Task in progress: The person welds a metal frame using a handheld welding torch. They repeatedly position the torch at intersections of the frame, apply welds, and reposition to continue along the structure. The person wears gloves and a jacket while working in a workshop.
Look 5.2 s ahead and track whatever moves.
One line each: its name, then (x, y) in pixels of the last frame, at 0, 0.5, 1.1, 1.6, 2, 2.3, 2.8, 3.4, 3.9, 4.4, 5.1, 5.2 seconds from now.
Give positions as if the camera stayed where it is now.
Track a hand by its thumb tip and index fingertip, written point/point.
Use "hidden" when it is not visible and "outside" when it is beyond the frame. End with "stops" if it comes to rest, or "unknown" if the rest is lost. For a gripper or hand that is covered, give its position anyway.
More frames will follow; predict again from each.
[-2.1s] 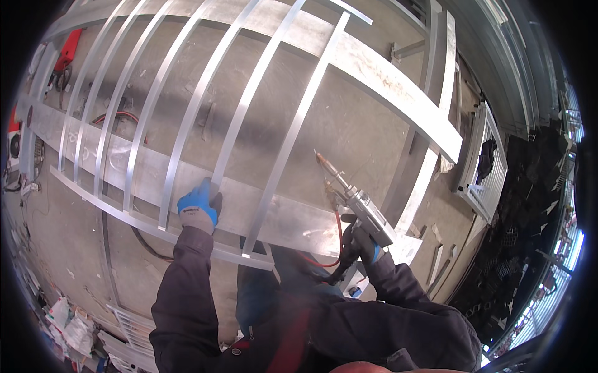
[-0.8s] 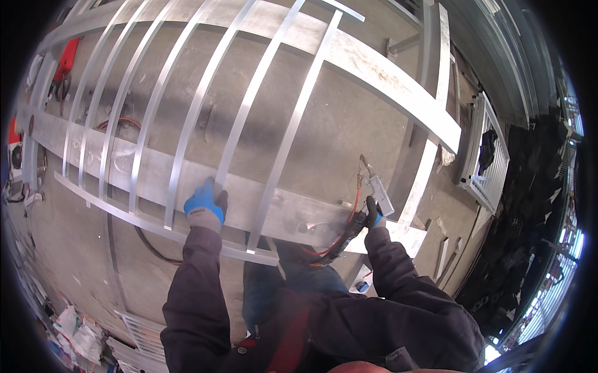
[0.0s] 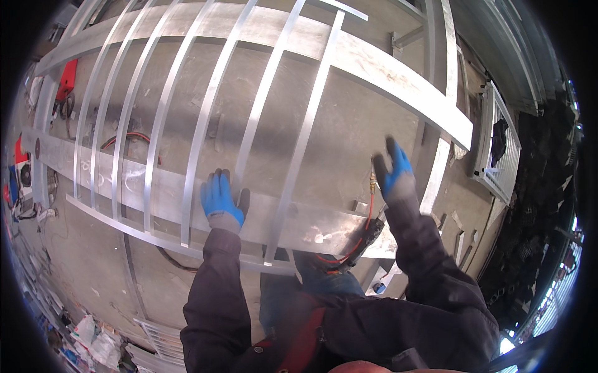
aluminium crossbar: (259, 104) (262, 102) (267, 92) (266, 96) (266, 95) (266, 95) (263, 101) (240, 181) (242, 181) (253, 165) stops
left hand: (241, 190)/(226, 171) (242, 187)/(231, 170) (254, 137)/(243, 119) (253, 137)/(247, 122) (255, 135)/(249, 120) (253, 137)/(247, 120) (254, 137)/(246, 117) (163, 258)/(159, 249) (224, 257)/(227, 247) (231, 252)/(232, 241) stops
right hand: (378, 157)/(390, 140) (315, 65)/(336, 49) stops

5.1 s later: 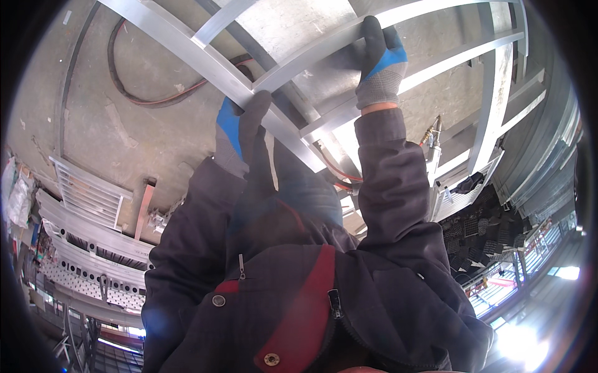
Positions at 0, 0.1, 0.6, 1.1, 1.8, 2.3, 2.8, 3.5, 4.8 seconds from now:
aluminium crossbar: (372, 23) (371, 23) (370, 23) (369, 23) (308, 42) (271, 60) (262, 65) (368, 22) (263, 69)
left hand: (263, 94)/(259, 82) (263, 94)/(259, 83) (260, 94)/(263, 89) (262, 94)/(264, 87) (208, 73)/(209, 55) (333, 57)/(364, 42) (319, 58)/(346, 32) (322, 49)/(345, 33) (310, 44)/(348, 25)
right hand: (370, 22)/(365, 21) (370, 22)/(364, 20) (371, 22)/(365, 31) (369, 20)/(367, 19) (365, 16)/(363, 23) (361, 15)/(366, 23) (359, 14)/(368, 19) (368, 22)/(359, 31) (401, 140)/(407, 125)

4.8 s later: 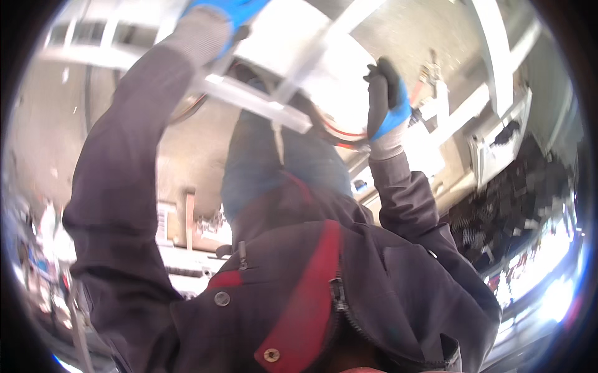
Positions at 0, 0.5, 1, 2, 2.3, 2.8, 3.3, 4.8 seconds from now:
handheld welding torch: (441, 98) (433, 97) (442, 105) (352, 81) (325, 62) (314, 62) (315, 60) (419, 67)
aluminium crossbar: (227, 58) (230, 39) (227, 49) (230, 53) (233, 52) stops
left hand: (246, 22)/outside (234, 23)/outside (237, 32)/outside (245, 28)/outside stops
right hand: (372, 74)/(377, 59) (413, 96)/(408, 100) (421, 117)/(414, 94) (356, 116)/(341, 99) (331, 98)/(323, 91) (324, 90)/(318, 92) (333, 105)/(310, 93) (445, 78)/(410, 63)

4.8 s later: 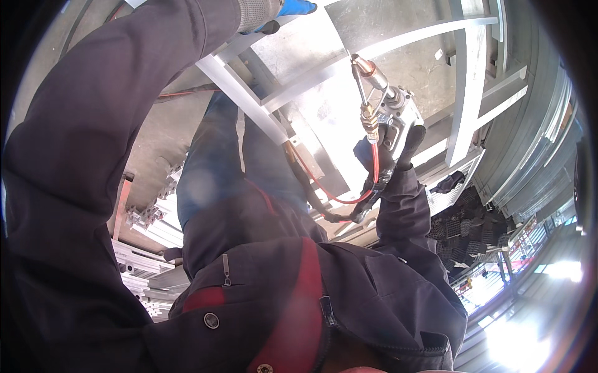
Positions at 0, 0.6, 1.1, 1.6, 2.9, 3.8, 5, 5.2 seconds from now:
handheld welding torch: (397, 112) (362, 109) (331, 79) (324, 76) (326, 78) (345, 97) (370, 148) (376, 153)
aluminium crossbar: (245, 43) (243, 43) (245, 42) (244, 41) (247, 41) (243, 42) (281, 7) (281, 7)
left hand: (271, 24)/(305, 9) (271, 24)/(303, 7) (271, 23)/(306, 6) (272, 25)/(305, 8) (270, 22)/(305, 5) (272, 21)/(305, 6) (188, 58)/(197, 43) (186, 59)/(197, 39)
right hand: (419, 127)/(391, 106) (371, 131)/(344, 134) (330, 102)/(316, 111) (323, 104)/(312, 110) (320, 117)/(315, 106) (348, 124)/(334, 127) (369, 177)/(342, 158) (373, 177)/(353, 157)

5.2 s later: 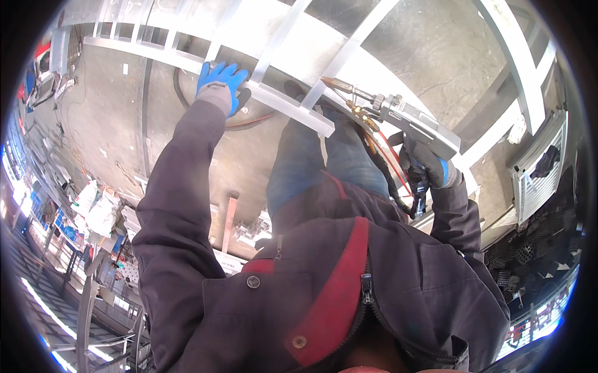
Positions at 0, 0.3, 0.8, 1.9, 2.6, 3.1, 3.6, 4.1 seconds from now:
handheld welding torch: (414, 123) (412, 125) (402, 124) (317, 134) (317, 129) (323, 132) (319, 127) (322, 128)
aluminium crossbar: (224, 23) (224, 23) (224, 23) outside outside (242, 15) (242, 11) (242, 8)
left hand: (239, 89)/(242, 72) (244, 88)/(242, 75) (179, 81)/(175, 70) (235, 30)/(228, 11) (240, 36)/(234, 11) (240, 27)/(237, 7) (237, 25)/(234, 6) (236, 23)/(234, 6)
right hand: (412, 147)/(397, 135) (413, 153)/(395, 137) (401, 158)/(379, 130) (292, 155)/(297, 142) (291, 146)/(299, 135) (299, 144)/(307, 133) stops

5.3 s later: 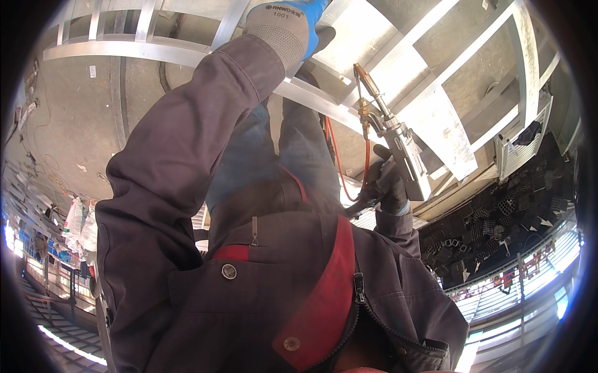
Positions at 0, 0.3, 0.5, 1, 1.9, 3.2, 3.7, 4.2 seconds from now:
handheld welding torch: (403, 154) (402, 153) (402, 154) (401, 154) (391, 148) stops
aluminium crossbar: (334, 11) (335, 11) (336, 11) (335, 12) outside outside stops
left hand: (324, 28)/(314, 3) (329, 26)/(318, 2) (325, 27)/(315, 4) (326, 25)/(314, 3) (318, 35)/(309, 6) (321, 42)/(306, 5) stops
right hand: (393, 172)/(379, 149) (398, 167)/(376, 149) (397, 167)/(377, 149) (395, 166)/(376, 150) (376, 174)/(368, 147) (367, 170)/(367, 159) (369, 173)/(369, 158) (372, 170)/(371, 153)

